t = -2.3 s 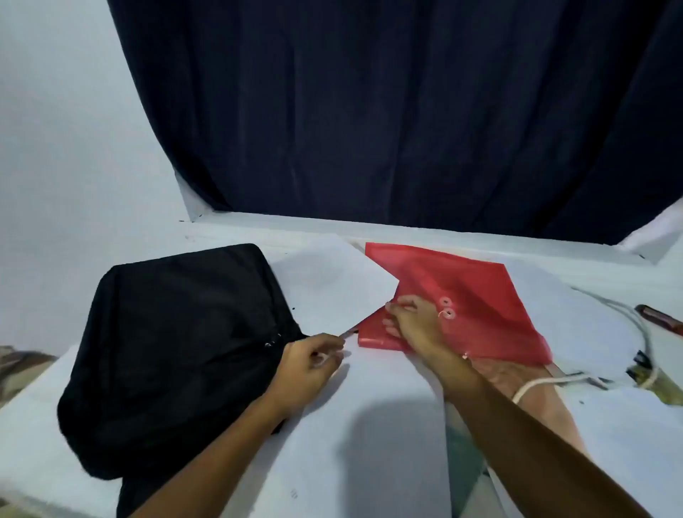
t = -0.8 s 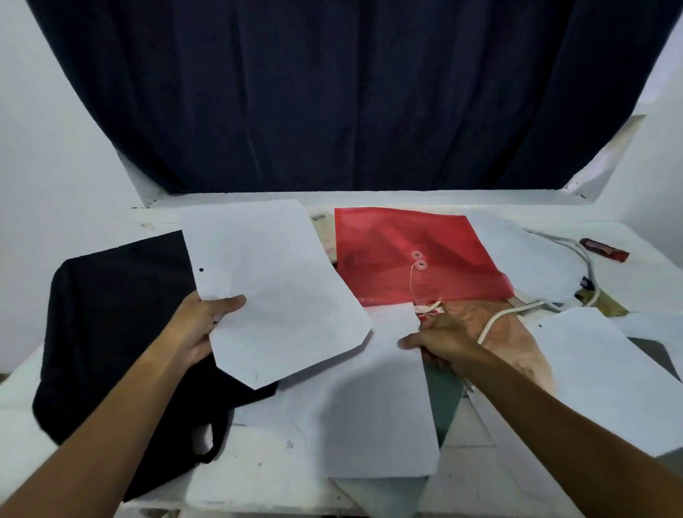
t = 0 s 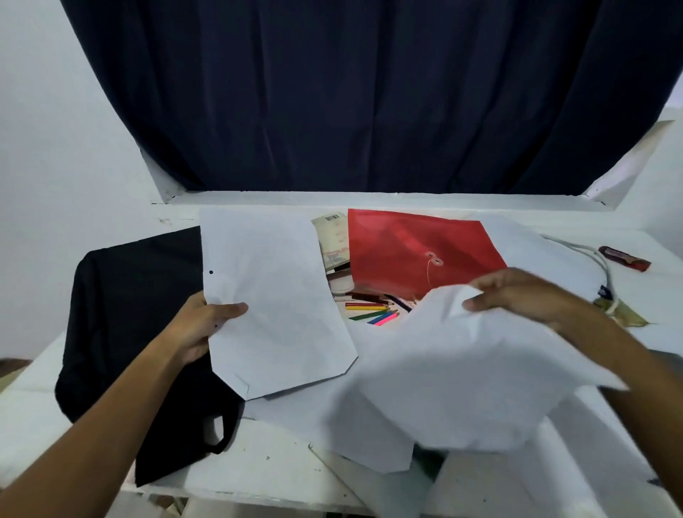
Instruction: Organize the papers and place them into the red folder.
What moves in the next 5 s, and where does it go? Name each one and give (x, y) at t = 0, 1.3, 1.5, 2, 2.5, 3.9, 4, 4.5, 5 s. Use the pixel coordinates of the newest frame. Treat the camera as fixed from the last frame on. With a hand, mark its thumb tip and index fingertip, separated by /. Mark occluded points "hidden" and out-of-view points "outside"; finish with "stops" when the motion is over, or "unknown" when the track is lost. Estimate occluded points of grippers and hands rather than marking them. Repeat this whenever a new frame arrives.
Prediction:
white paper sheet: (480, 368) (227, 283) (214, 301) (228, 317) (267, 296) hidden hidden hidden hidden
white paper sheet: (336, 411) (336, 411) (342, 399) (351, 389) (400, 243) (544, 271) (577, 298) (620, 346) (604, 347)
white paper sheet: (582, 438) (582, 438) (582, 438) (582, 438) (582, 438) (582, 438) (582, 438) (660, 440) (658, 445)
left hand: (249, 310)/(254, 294) (178, 292)/(181, 258) (172, 310)/(167, 280) (183, 326)/(186, 297) (224, 306)/(226, 280) (430, 281)/(435, 254) (455, 296)/(462, 269) (492, 324)/(501, 297) (492, 321)/(497, 300)
right hand: (466, 313)/(459, 308) (356, 326)/(354, 330) (344, 337)/(351, 324) (369, 307)/(370, 309) (444, 203)/(446, 209) (656, 352)/(646, 354) outside (658, 442)/outside outside

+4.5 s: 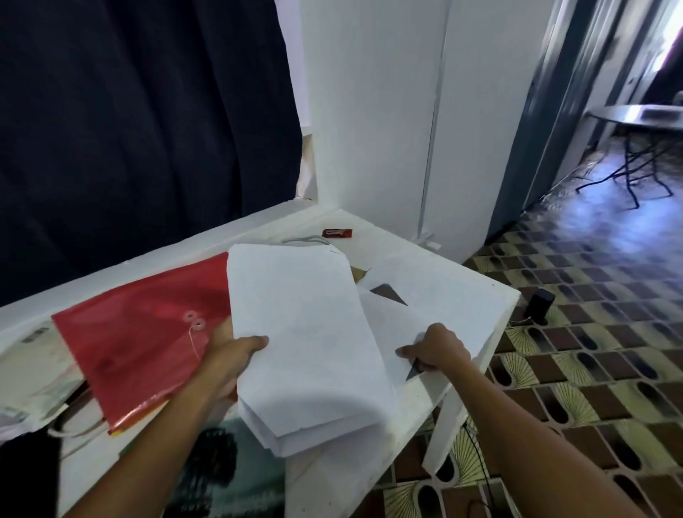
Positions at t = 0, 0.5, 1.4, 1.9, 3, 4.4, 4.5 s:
white paper sheet: (307, 336) (305, 337) (320, 310) hidden hidden hidden hidden
white paper sheet: (386, 358) (389, 361) (437, 230) (390, 237) (370, 246) hidden hidden
white paper sheet: (448, 299) (448, 299) (448, 299) (448, 299) (442, 242) (318, 215) (282, 221)
left hand: (267, 345)/(262, 318) (266, 342)/(262, 321) (284, 316)/(280, 293) (310, 229)/(329, 228) (338, 241)/(331, 234) (288, 225)/(282, 206) (260, 233)/(251, 217)
right hand: (398, 349)/(422, 355) (407, 325)/(438, 328) (461, 165)/(454, 158) (399, 189)/(406, 183) (461, 217)/(464, 223) (331, 180)/(331, 180) (317, 171)/(314, 183)

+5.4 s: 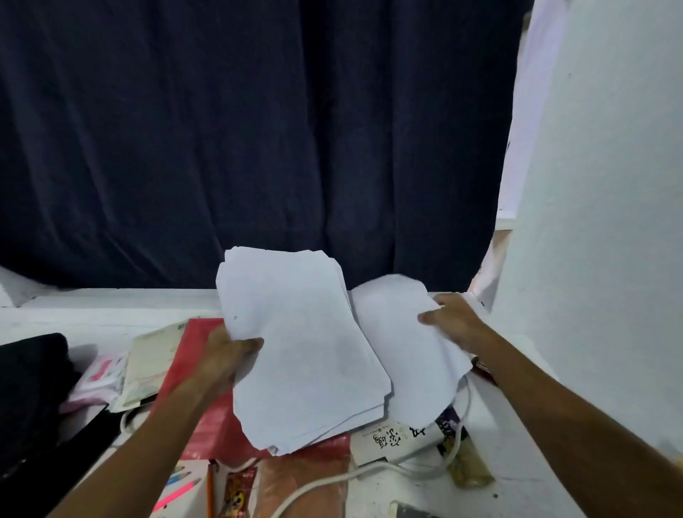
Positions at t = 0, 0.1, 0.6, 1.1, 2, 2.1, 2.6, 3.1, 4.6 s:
white paper sheet: (301, 344) (307, 346) (345, 408) hidden hidden hidden hidden hidden hidden
white paper sheet: (408, 344) (425, 319) (422, 304) (421, 361) (492, 499) outside outside outside outside
left hand: (263, 345)/(264, 328) (269, 346)/(269, 331) (334, 350)/(333, 326) (366, 325)/(375, 316) outside/(410, 497) outside outside outside (411, 482)/(404, 465)
right hand: (421, 319)/(427, 318) (436, 289)/(437, 282) (465, 276)/(468, 256) (465, 361)/(496, 325) (548, 510)/(531, 468) outside outside outside outside

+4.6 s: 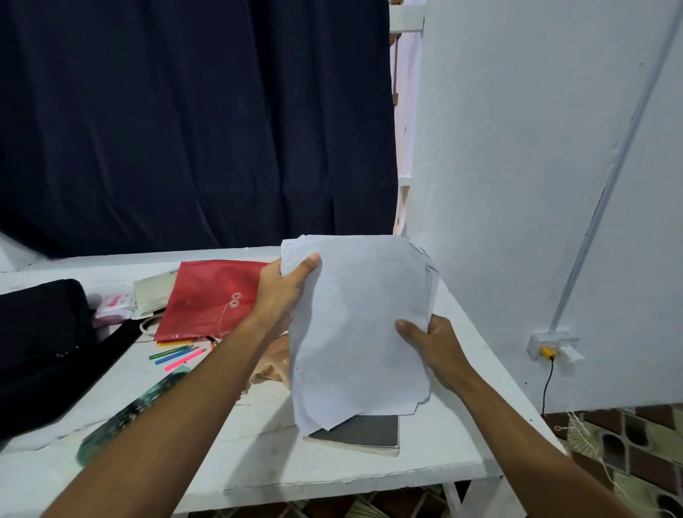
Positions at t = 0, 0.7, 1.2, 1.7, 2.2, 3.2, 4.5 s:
red plastic folder: (216, 299) (216, 299) (216, 299) (216, 299) (216, 299) (205, 278) (192, 318)
white paper sheet: (359, 329) (360, 307) (338, 288) (269, 284) (224, 302) (291, 257) (276, 274)
left hand: (317, 256)/(317, 259) (330, 356)/(327, 339) (310, 330)/(282, 269) (231, 303)/(233, 274) (190, 273)/(194, 268) (165, 284)/(159, 275) (250, 332)/(253, 325)
right hand: (398, 318)/(397, 317) (393, 329)/(387, 327) (372, 302)/(365, 297) (302, 284)/(301, 274) (246, 298)/(248, 289) (294, 272)/(299, 266) (293, 278)/(296, 270)

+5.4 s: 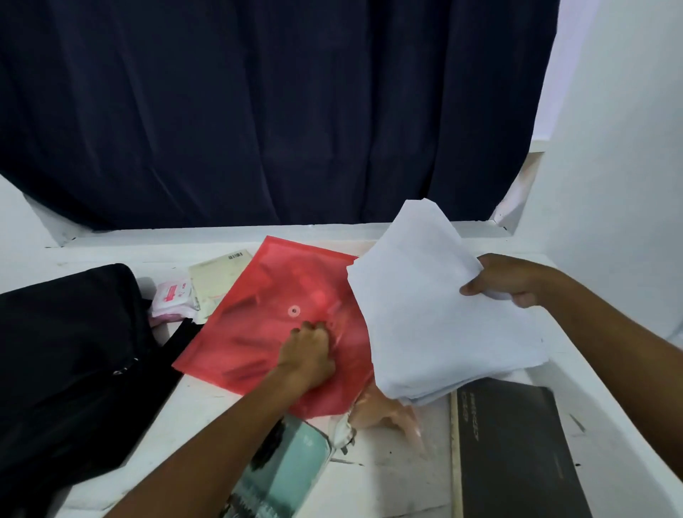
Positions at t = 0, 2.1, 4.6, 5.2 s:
red plastic folder: (288, 320) (305, 294) (358, 338) (354, 341)
white paper sheet: (438, 310) (296, 295) (376, 326) (369, 337)
left hand: (322, 353)/(318, 335) (346, 331)/(358, 275) (367, 307)/(376, 256) (385, 330)/(402, 283)
right hand: (463, 294)/(454, 285) (391, 309)/(392, 275) (408, 288)/(401, 276) (422, 321)/(423, 321)

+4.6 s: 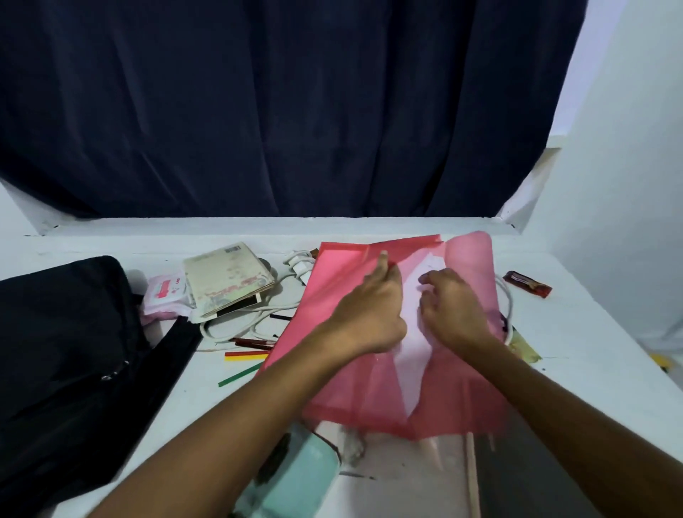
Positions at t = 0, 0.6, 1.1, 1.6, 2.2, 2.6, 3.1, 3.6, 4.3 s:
red plastic folder: (368, 342) (367, 346) (366, 347) (363, 348) (365, 319) (357, 294) (326, 227) (352, 340) (379, 318)
white paper sheet: (390, 331) (380, 341) (373, 342) (372, 342) (360, 319) (355, 294) (326, 230) (352, 346) hidden
left hand: (385, 313)/(394, 258) (404, 339)/(421, 287) (402, 338)/(416, 291) (404, 335)/(411, 282) (311, 297)/(312, 289) (305, 277)/(304, 261) (298, 247)/(301, 238) (184, 225)/(273, 243) (354, 284)/(362, 254)
right hand: (425, 291)/(417, 279) (437, 326)/(438, 326) (430, 303)/(428, 308) (410, 329)/(407, 318) (410, 290)/(402, 275) (431, 252)/(422, 257) (394, 253)/(408, 235) (435, 274)/(406, 248) (383, 201)/(375, 189)

